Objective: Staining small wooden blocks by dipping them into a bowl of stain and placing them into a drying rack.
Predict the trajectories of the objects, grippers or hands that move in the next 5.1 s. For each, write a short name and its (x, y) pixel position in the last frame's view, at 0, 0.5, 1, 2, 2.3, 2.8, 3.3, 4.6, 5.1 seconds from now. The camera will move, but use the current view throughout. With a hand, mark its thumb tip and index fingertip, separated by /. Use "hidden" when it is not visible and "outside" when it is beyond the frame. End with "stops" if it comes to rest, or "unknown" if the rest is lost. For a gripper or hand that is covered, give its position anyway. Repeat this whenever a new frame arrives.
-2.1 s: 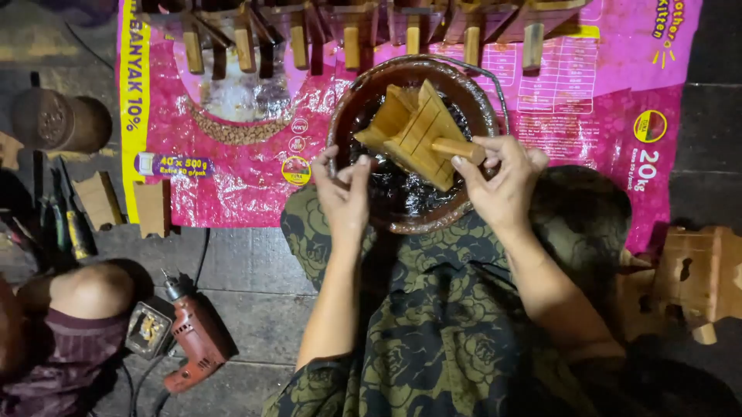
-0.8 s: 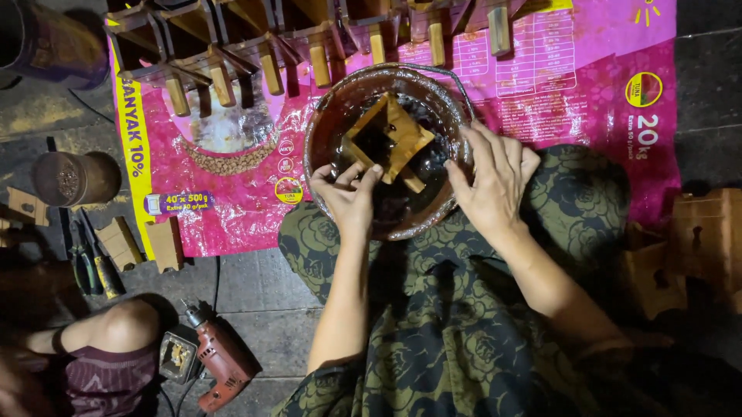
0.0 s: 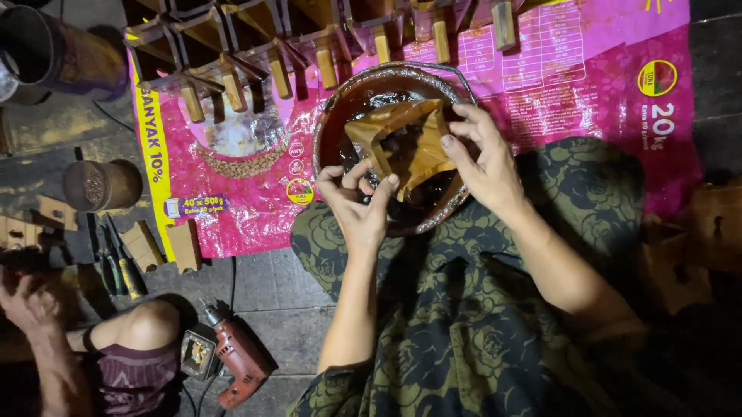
tapered wooden cup with peg handle: (400, 145) (399, 139) (391, 121) (417, 149) (420, 148) (425, 154) (421, 158) (415, 149) (416, 155)
left hand: (393, 177)/(342, 169) (387, 181)/(326, 173) (370, 198)/(296, 179) (406, 199)/(364, 184) (407, 204)/(373, 189) (407, 221)/(375, 198) (407, 214)/(376, 197) (407, 208)/(370, 198) (410, 213)/(370, 197)
right hand: (445, 140)/(455, 107) (439, 115)/(439, 79) (445, 103)/(473, 42) (447, 145)/(474, 117) (448, 155)/(467, 139) (470, 172)/(482, 148) (459, 165)/(488, 142) (452, 165)/(476, 147) (447, 170)/(471, 151)

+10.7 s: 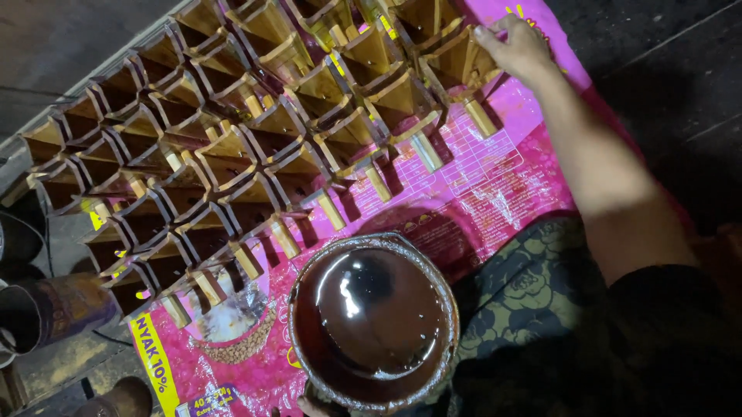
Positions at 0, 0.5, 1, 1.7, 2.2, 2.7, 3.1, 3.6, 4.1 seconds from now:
tapered wooden cup with peg handle: (461, 67) (414, 159) stops
tapered wooden cup with peg handle: hidden hidden outside (679, 315) outside (374, 369) (343, 405) (304, 354) (320, 329)
right hand: (481, 33)/(494, 30) outside (732, 305)/outside (711, 396)/(741, 275) outside/(516, 362) outside/(421, 354) outside/(400, 414) (371, 375)/(358, 354) (364, 334)/(359, 313)

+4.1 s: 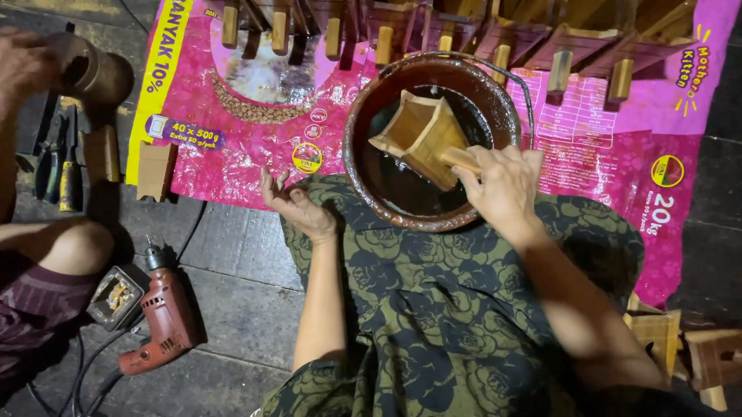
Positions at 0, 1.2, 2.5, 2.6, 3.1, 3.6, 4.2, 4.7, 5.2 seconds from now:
tapered wooden cup with peg handle: (422, 139) (428, 148) (450, 131) (454, 125) (446, 115) (424, 109) (440, 130) (462, 135) (491, 106)
left hand: (292, 187)/(267, 172) (300, 181)/(274, 168) (330, 150)/(284, 140) (369, 148)/(324, 128) (395, 107)/(361, 111) (397, 119)/(354, 121) (420, 145)/(372, 134) (430, 151)/(386, 135) (448, 145)/(400, 130)
right hand: (458, 168)/(468, 150) (437, 146)/(447, 138) (459, 141)/(469, 133) (465, 141)/(478, 131) (476, 154)/(493, 140) (455, 177)/(492, 141) (528, 136)/(546, 133) (505, 143)/(525, 121) (532, 108)/(553, 64)

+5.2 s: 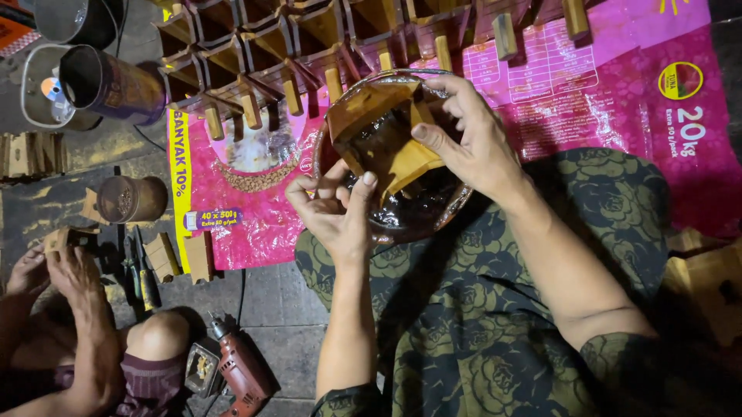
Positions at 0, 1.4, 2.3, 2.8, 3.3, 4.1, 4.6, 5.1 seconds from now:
tapered wooden cup with peg handle: (385, 139) (404, 154) (397, 158) (392, 170) (399, 166) (408, 160) (404, 160) (396, 165)
left hand: (368, 183)/(318, 188) (397, 205)/(346, 185) (394, 212)/(350, 197) (394, 218)/(352, 207) (402, 229)/(351, 225) (389, 189)/(348, 186) (408, 175)/(372, 144) (404, 169)/(371, 119)
right hand: (414, 130)/(430, 79) (436, 154)/(464, 118) (432, 163)/(458, 137) (421, 169)/(444, 154) (429, 184)/(466, 155) (422, 170)/(457, 118) (410, 156)/(371, 113) (417, 128)/(366, 94)

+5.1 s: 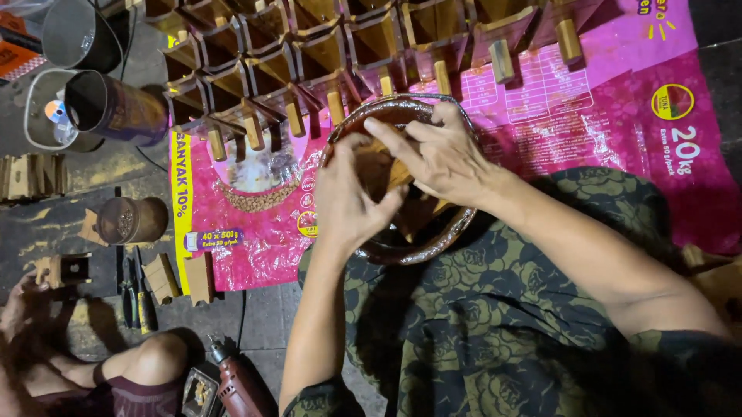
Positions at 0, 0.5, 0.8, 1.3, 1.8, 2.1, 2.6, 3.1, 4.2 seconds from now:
tapered wooden cup with peg handle: (394, 185) (403, 170) (400, 166) (388, 152) (410, 168) (413, 163) (417, 200) (406, 181) (402, 191)
left hand: (402, 189)/(370, 142) (405, 211)/(352, 203) (396, 199)/(342, 191) (363, 205)/(297, 194) (402, 225)/(343, 207) (404, 224)/(347, 208) (404, 222)/(362, 213) (401, 237)/(366, 223) (387, 229)/(356, 228)
right hand: (415, 151)/(365, 118) (427, 143)/(451, 90) (421, 140)/(445, 91) (422, 130)/(447, 65) (453, 180)/(490, 139) (457, 183)/(482, 156) (443, 181)/(471, 151) (445, 193)/(461, 167) (431, 187)/(452, 156)

